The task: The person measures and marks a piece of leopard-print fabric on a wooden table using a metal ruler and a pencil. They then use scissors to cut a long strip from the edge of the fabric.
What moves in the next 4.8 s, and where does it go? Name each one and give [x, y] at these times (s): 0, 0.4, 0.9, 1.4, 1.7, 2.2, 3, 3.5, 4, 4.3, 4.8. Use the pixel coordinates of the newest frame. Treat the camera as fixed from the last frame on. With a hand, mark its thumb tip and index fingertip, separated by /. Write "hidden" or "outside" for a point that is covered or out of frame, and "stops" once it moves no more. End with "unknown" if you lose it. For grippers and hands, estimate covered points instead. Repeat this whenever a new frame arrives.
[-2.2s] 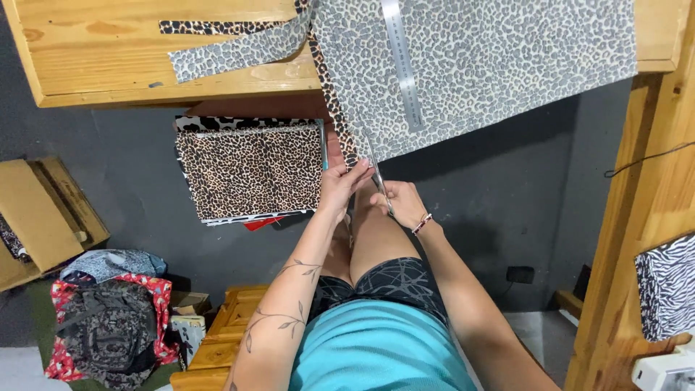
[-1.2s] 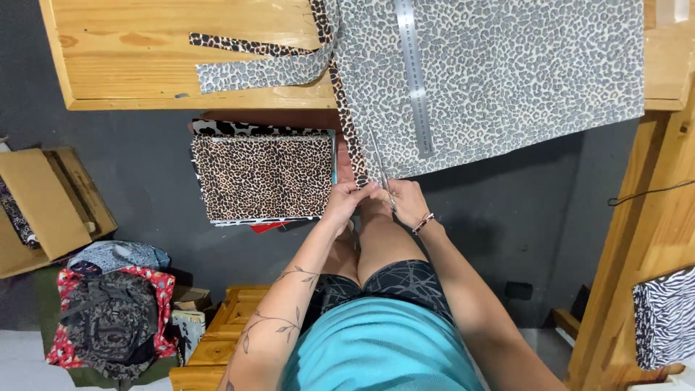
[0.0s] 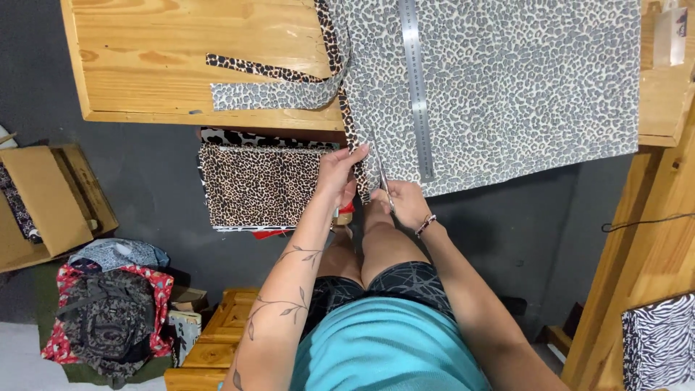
metal scissors: [383, 179] [383, 180] [381, 171] [379, 158] [376, 153] [373, 141] [368, 127] [366, 113] [365, 109] [363, 94] [360, 90]
large leopard-print fabric: [489, 81] [488, 77] [488, 72] [488, 67] [487, 64] [486, 62] [484, 50] [483, 34] [486, 43] stops
long leopard-print fabric strip: [331, 89] [329, 93] [326, 97] [327, 98] [327, 100] [328, 104] [325, 109] [268, 54] [298, 88] stops
left hand: [366, 148]/[361, 152] [367, 151]/[363, 156] [368, 148]/[363, 158] [368, 150]/[366, 157] [367, 151]/[366, 157] [365, 156]/[364, 160] [351, 165]/[337, 167] [248, 65]/[235, 52] [346, 79]/[331, 86] [347, 84]/[334, 93] [346, 83]/[341, 90]
right hand: [368, 188]/[383, 206] [367, 187]/[384, 207] [364, 176]/[382, 197] [363, 162]/[381, 183] [360, 162]/[379, 183] [359, 145]/[376, 168] [349, 134]/[370, 156] [351, 120]/[368, 146] [346, 120]/[367, 144] [347, 105]/[367, 132] [344, 103]/[367, 129]

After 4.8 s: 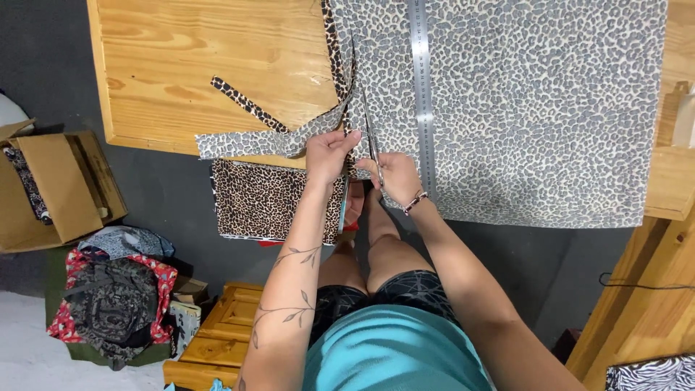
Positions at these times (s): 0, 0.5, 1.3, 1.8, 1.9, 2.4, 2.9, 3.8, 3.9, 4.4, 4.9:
metal scissors: [374, 146] [372, 131] [465, 74] [451, 97] [454, 104] [479, 112] [476, 58] [496, 18] [497, 18] [460, 97] [389, 142]
large leopard-print fabric: [504, 106] [504, 105] [498, 89] [480, 58] [485, 55] [503, 37] [505, 35] [503, 25] [507, 25] [515, 14] [520, 16]
long metal ruler: [425, 109] [425, 109] [413, 94] [403, 75] [408, 77] [428, 84] [457, 75] [493, 10] [497, 6] [504, 13] [504, 13]
long leopard-print fabric strip: [313, 129] [313, 130] [306, 121] [319, 132] [323, 135] [345, 140] [341, 145] [315, 135] [312, 129] [302, 125] [305, 128]
left hand: [360, 132]/[355, 137] [358, 137]/[356, 141] [335, 127]/[331, 130] [340, 151]/[339, 153] [348, 158]/[346, 163] [370, 170]/[366, 172] [365, 175]/[364, 174] [386, 117]/[372, 75] [380, 119]/[367, 77] [349, 106]/[352, 102] [368, 118]/[366, 114]
right hand: [356, 157]/[376, 183] [353, 141]/[372, 171] [448, 89]/[494, 56] [439, 115]/[473, 104] [442, 122]/[475, 113] [460, 130]/[490, 133] [451, 89]/[489, 89] [472, 43]/[535, 16] [474, 45]/[539, 18] [425, 120]/[450, 124] [380, 164]/[386, 177]

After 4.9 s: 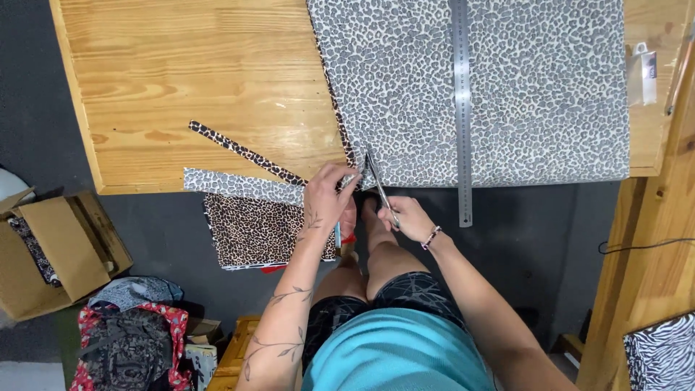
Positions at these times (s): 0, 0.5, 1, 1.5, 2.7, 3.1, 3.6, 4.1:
metal scissors: [380, 190] [377, 190] [375, 180] [373, 174] [372, 163] [365, 139] [363, 138] [371, 142]
long leopard-print fabric strip: [304, 193] [308, 196] [309, 195] [308, 194] [304, 192] [303, 193] [303, 191] [286, 190]
left hand: [358, 176]/[356, 173] [362, 185]/[361, 180] [366, 187]/[362, 182] [364, 190]/[361, 183] [361, 184]/[360, 180] [360, 187]/[358, 184] [362, 188]/[358, 186] [346, 174]/[341, 173]
right hand: [375, 211]/[382, 222] [363, 206]/[380, 222] [362, 195]/[378, 216] [358, 188]/[373, 210] [360, 180]/[377, 203] [351, 152]/[368, 177] [347, 154]/[366, 178] [365, 155]/[373, 182]

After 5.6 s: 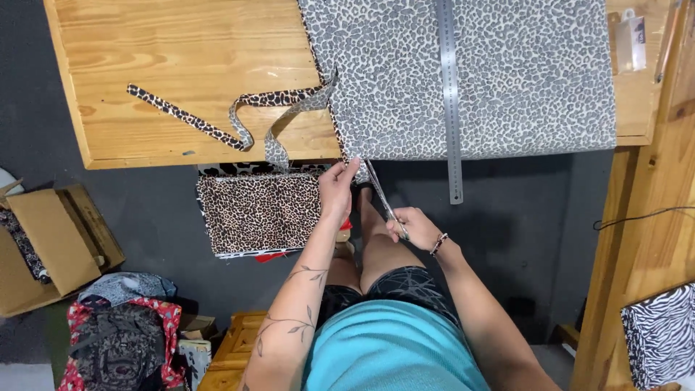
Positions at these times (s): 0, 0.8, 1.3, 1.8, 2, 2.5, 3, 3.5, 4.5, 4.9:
metal scissors: [383, 199] [375, 194] [375, 192] [372, 182] [371, 177] [368, 164] [365, 150] [362, 144] [389, 170] [377, 162]
long leopard-print fabric strip: [304, 102] [306, 104] [306, 104] [308, 106] [306, 106] [308, 108] [309, 110] [309, 111] [306, 123] [306, 116]
left hand: [356, 161]/[351, 176] [357, 165]/[351, 176] [358, 165]/[353, 176] [361, 167]/[357, 176] [360, 169]/[355, 178] [358, 172]/[356, 183] [357, 177]/[354, 184] [358, 178]/[355, 185] [301, 144]/[295, 144] [309, 119]/[304, 98]
right hand: [378, 225]/[391, 236] [368, 210]/[374, 220] [363, 209]/[379, 221] [356, 195]/[375, 212] [358, 191]/[376, 208] [352, 177]/[372, 197] [351, 162]/[366, 183] [349, 154]/[366, 177] [382, 182]/[392, 210] [364, 176]/[376, 199]

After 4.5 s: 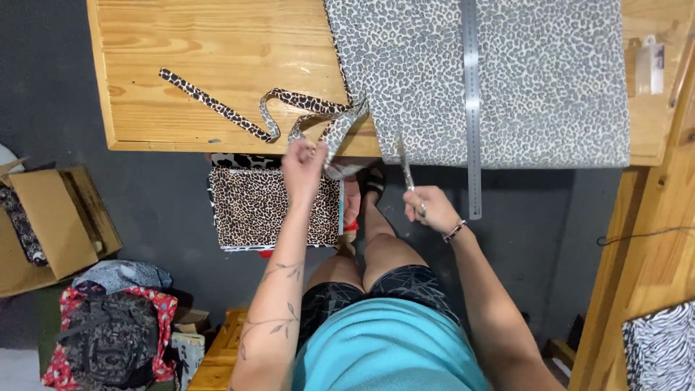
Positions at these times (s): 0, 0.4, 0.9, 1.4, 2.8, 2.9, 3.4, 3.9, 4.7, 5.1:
metal scissors: [408, 177] [399, 169] [383, 132] [377, 110] [378, 109] [378, 110] [377, 113] [373, 95] [372, 91] [380, 85]
long leopard-print fabric strip: [330, 126] [334, 119] [341, 106] [349, 96] [353, 114] [352, 116] [351, 115] [351, 116] [348, 106] [348, 114]
left hand: [324, 146]/[318, 145] [335, 122]/[334, 102] [359, 99]/[358, 95] [366, 88]/[357, 88] [356, 75]/[333, 67] [355, 76]/[334, 68] [356, 76]/[335, 69] [357, 76]/[336, 69] [356, 32]/[336, 6] [349, 43]/[341, 19]
right hand: [401, 188]/[408, 216] [386, 181]/[394, 204] [376, 144]/[390, 169] [366, 126]/[380, 149] [366, 125]/[381, 147] [366, 126]/[381, 148] [362, 126]/[380, 146] [361, 110]/[376, 130] [361, 108]/[378, 129] [370, 100]/[386, 126]

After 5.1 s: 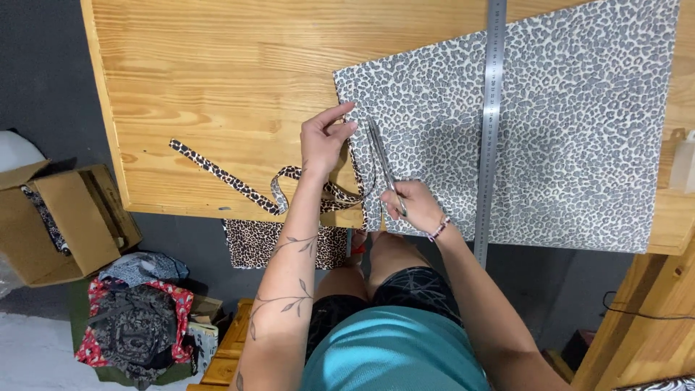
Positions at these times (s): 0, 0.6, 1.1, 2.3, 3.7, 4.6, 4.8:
metal scissors: [388, 172] [377, 164] [377, 164] [372, 143] [370, 132] [374, 117] [400, 128]
long leopard-print fabric strip: [352, 200] [351, 202] [350, 201] [347, 206] [345, 203] [350, 197] [319, 179]
left hand: [358, 126]/[350, 102] [357, 127]/[348, 101] [357, 127]/[346, 103] [355, 107]/[344, 84] [356, 109]/[343, 81] [344, 103]/[326, 72] [271, 81]/[263, 46]
right hand: [376, 190]/[391, 213] [361, 179]/[379, 203] [359, 181]/[375, 200] [354, 157]/[369, 180] [348, 146]/[370, 171] [353, 139]/[369, 162] [383, 149]/[391, 174]

